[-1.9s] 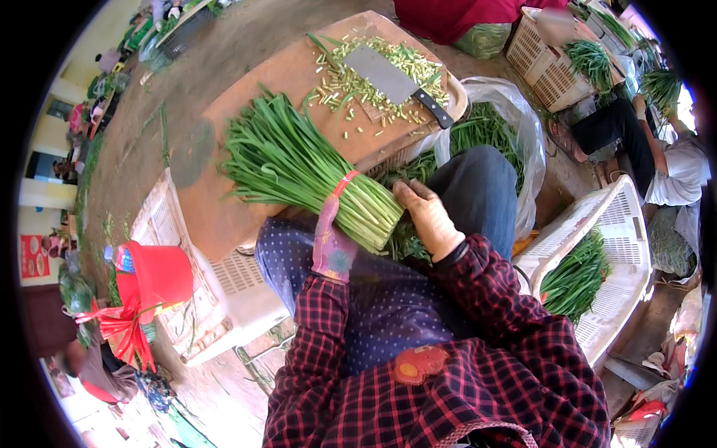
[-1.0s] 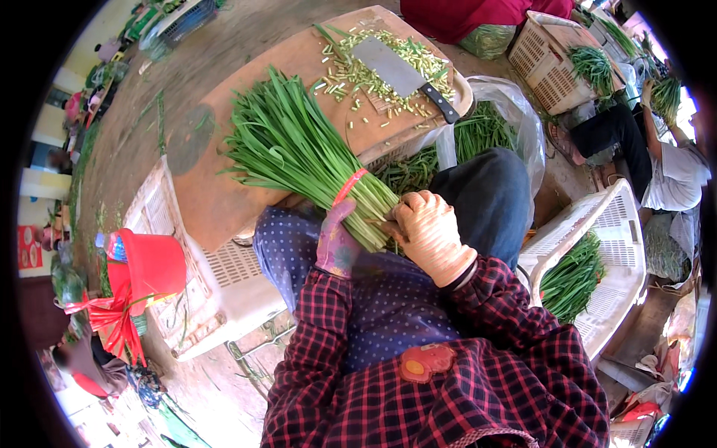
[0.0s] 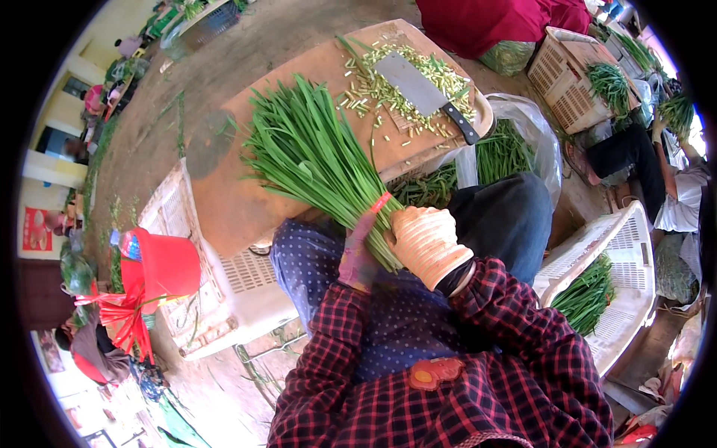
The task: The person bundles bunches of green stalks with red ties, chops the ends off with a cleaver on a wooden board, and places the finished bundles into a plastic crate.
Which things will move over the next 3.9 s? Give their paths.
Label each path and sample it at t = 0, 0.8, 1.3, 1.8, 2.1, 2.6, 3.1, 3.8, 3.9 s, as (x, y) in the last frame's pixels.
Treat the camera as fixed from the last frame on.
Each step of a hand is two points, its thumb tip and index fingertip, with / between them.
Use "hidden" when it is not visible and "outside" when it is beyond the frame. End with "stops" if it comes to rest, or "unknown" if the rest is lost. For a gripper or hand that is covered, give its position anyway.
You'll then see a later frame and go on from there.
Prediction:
bundle of green stalks with red tie: (330, 174) (342, 168) (339, 239) (344, 239) (336, 244) (329, 245) (333, 249) (354, 254) (357, 244)
left hand: (367, 213)/(376, 202) (359, 216)/(369, 201) (322, 323)/(309, 268) (302, 274)/(286, 246) (284, 268)/(280, 247) (318, 281)/(293, 248) (298, 271)/(297, 253) (317, 266)/(305, 248) (318, 267)/(301, 245)
right hand: (392, 231)/(408, 230) (417, 250)/(415, 234) (352, 228)/(343, 220) (374, 260)/(361, 246) (391, 264)/(368, 252) (343, 263)/(335, 235) (410, 185)/(419, 168) (324, 216)/(331, 201) (323, 213)/(332, 204)

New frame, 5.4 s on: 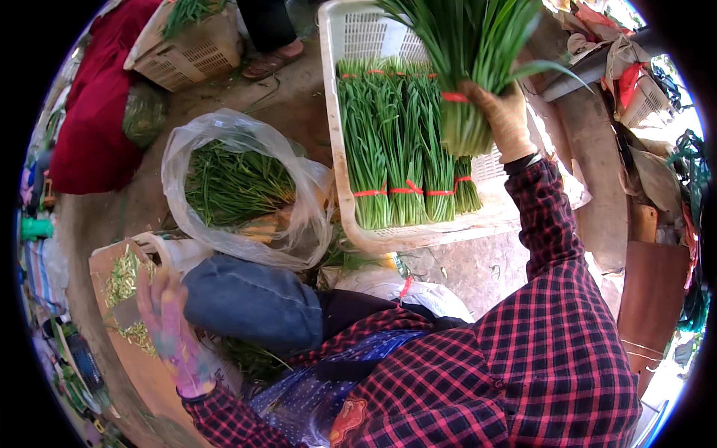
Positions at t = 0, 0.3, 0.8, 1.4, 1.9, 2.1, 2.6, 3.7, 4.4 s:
bundle of green stalks with red tie: (470, 56) (466, 141) (461, 145) (456, 147) (441, 119) stops
left hand: (161, 294)/(144, 268) (159, 348)/(158, 329) (171, 311)/(153, 307) (180, 309)/(161, 308) (184, 322)/(165, 323) (181, 294)/(161, 291) (252, 224)/(250, 222) (281, 226)/(274, 227) (289, 229)/(282, 228)
right hand: (467, 86)/(479, 65) (457, 180)/(478, 168) (452, 174)/(466, 165) (451, 174)/(454, 171) (343, 151)/(341, 129) (249, 229)/(248, 221) (323, 167)/(324, 166) (287, 179)/(299, 156) (275, 220)/(287, 195)

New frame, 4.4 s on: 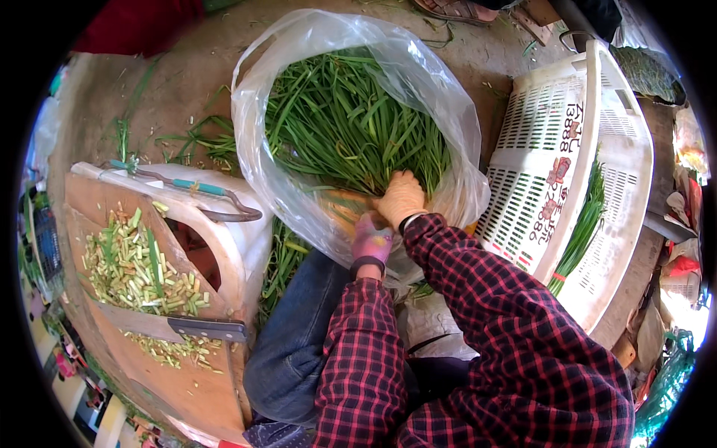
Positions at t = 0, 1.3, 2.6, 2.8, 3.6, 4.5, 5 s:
loose bunch of green stalks: (358, 129) (356, 129) (352, 142) (352, 141) (338, 153) (319, 158) (333, 169)
left hand: (392, 227)/(378, 214) (395, 244)/(379, 223) (408, 274)/(400, 266) (408, 210)/(407, 225) (363, 212)/(355, 204) (368, 201)/(374, 196) (350, 205)/(355, 200)
right hand: (375, 202)/(402, 178) (409, 162)/(423, 133) (404, 165)/(404, 153) (405, 173)/(404, 151) (390, 189)/(383, 161) (341, 184)/(365, 168) (423, 205)/(430, 182)

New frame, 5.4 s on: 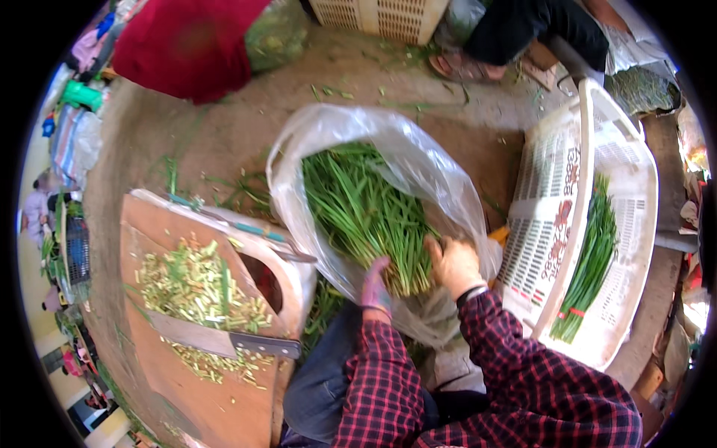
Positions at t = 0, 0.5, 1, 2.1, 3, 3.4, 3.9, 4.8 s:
loose bunch of green stalks: (370, 218) (379, 208) (369, 211) (352, 223) (354, 217) (355, 224) (360, 217) (460, 319)
left hand: (386, 257)/(391, 252) (397, 250)/(400, 248) (383, 246)/(398, 241) (373, 257)/(387, 248) (359, 254)/(387, 248) (375, 256)/(389, 245) (370, 257)/(384, 247) (444, 392)/(484, 367)
right hand: (430, 241)/(444, 247) (408, 235)/(424, 228) (378, 234)/(391, 235) (399, 217)/(417, 206) (373, 262)/(391, 254) (374, 289)/(380, 261) (388, 252)/(396, 227) (453, 344)/(442, 325)

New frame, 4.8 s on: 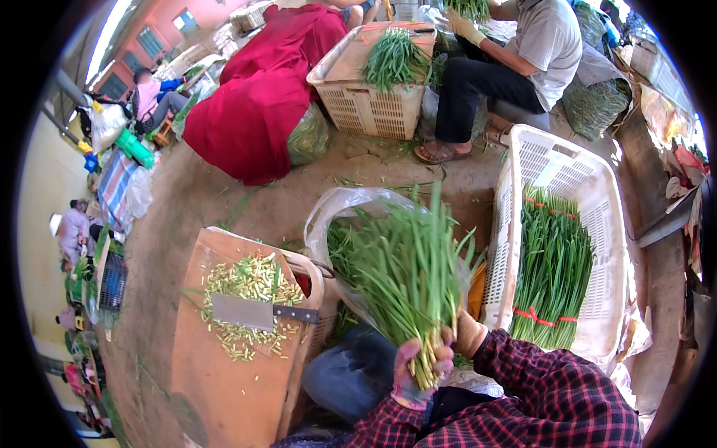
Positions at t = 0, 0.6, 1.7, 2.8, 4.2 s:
loose bunch of green stalks: (412, 286) (406, 322) (290, 422) (300, 412) (185, 394)
left hand: (411, 340)/(446, 330) (383, 438)/(418, 408) outside/(358, 423) outside/(317, 435) (219, 400)/(205, 396)
right hand: (431, 334)/(420, 320) (453, 216)/(447, 215) (294, 405)/(295, 408) (304, 409)/(299, 414) (213, 442)/(185, 414)

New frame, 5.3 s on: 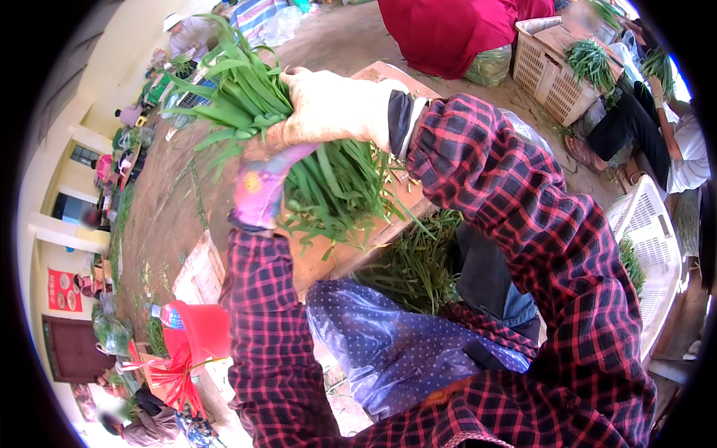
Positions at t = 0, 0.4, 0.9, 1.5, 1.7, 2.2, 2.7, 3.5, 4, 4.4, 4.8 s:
loose bunch of green stalks: (300, 146) (283, 163) (300, 170) (290, 160) (310, 164) (296, 171) (272, 226) (292, 294) (313, 333) (330, 350) (319, 359)
left hand: (306, 144)/(299, 110) (263, 146)/(259, 133) (264, 145)/(262, 134) (226, 125)/(249, 124) (249, 115)/(265, 116) (227, 134)/(246, 131) (195, 212)/(216, 195) (192, 317)/(225, 307) (228, 378)/(248, 364) (271, 407)/(273, 388) (260, 412)/(260, 392)
right hand: (256, 154)/(279, 97) (261, 155)/(291, 107) (266, 156)/(297, 105) (390, 232)/(426, 233) (412, 302)/(415, 283) (417, 348)/(417, 333) (394, 263)/(397, 244) (395, 271)/(406, 227) (431, 259)/(431, 255) (361, 283)/(358, 250) (433, 276)/(433, 253)

